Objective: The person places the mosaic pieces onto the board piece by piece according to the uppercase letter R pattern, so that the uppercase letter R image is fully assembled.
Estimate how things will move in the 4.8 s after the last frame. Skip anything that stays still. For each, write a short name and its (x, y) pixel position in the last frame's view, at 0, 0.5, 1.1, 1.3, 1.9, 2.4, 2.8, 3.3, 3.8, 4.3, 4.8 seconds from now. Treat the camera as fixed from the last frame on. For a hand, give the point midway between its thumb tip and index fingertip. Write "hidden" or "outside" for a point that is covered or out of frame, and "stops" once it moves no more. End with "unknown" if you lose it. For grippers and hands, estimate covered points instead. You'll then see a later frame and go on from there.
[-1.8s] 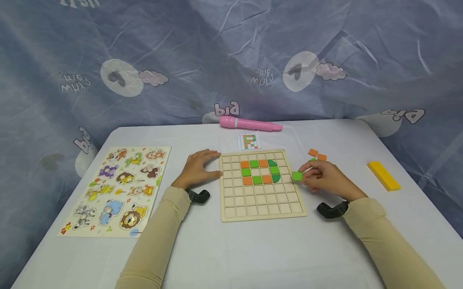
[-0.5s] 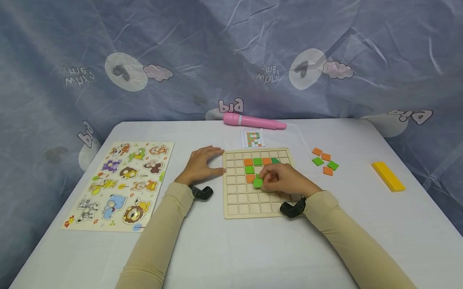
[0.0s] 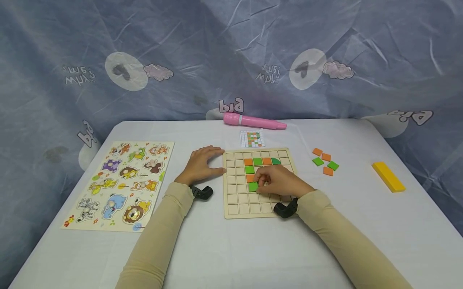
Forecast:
right hand: (262, 189) (261, 189) (267, 184) (279, 179) (318, 170) (332, 168) (338, 170) (339, 173) (337, 173) (336, 175) (333, 176)

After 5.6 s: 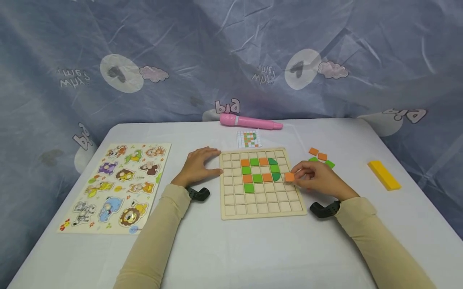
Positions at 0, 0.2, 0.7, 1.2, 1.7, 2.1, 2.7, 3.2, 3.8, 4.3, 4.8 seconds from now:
orange square tile: (289, 177) (282, 179) (266, 183) (260, 187) stops
right hand: (300, 179) (292, 181) (274, 185) (269, 188) (268, 189) (268, 188) (288, 163) (326, 149) (336, 152) (331, 156) (331, 158)

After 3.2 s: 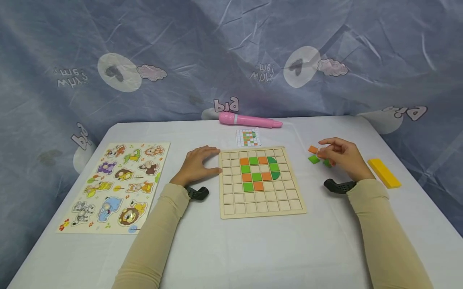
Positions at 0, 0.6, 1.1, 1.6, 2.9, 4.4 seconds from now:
orange square tile: (322, 155) (322, 155) (322, 155) (322, 154) (296, 152) (256, 183)
right hand: (325, 147) (335, 151) (331, 154) (331, 156) (303, 155) (265, 183)

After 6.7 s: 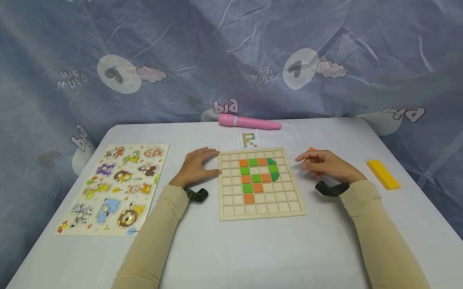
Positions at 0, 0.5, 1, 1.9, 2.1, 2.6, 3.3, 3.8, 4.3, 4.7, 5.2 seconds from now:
green square tile: (328, 164) (328, 164) (328, 164) (328, 167) (328, 166) (325, 165) (310, 164) (291, 169) (275, 176) (264, 186) (255, 198)
right hand: (305, 165) (335, 159) (337, 161) (336, 167) (337, 167) (334, 166) (319, 166) (300, 169) (285, 177) (272, 187) (264, 200)

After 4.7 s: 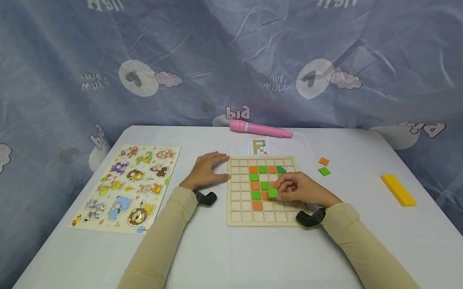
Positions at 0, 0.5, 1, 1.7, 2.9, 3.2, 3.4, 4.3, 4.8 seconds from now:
green square tile: (273, 193) (263, 205) (259, 215) stops
right hand: (282, 195) (273, 207) (269, 218) (269, 210) (337, 159) (339, 160) (340, 159) (333, 163) (334, 162)

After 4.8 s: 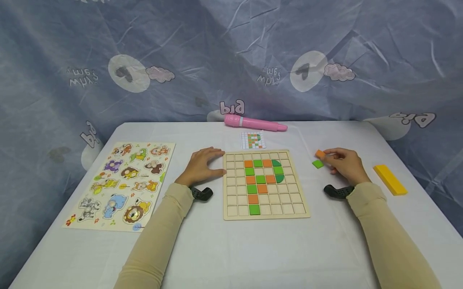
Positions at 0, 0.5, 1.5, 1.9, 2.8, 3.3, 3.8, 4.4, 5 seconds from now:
orange square tile: (320, 154) (312, 164) (291, 200) (289, 207) stops
right hand: (328, 155) (322, 166) (300, 203) (299, 210) (298, 202) (316, 170) (330, 163) (329, 164) (327, 166)

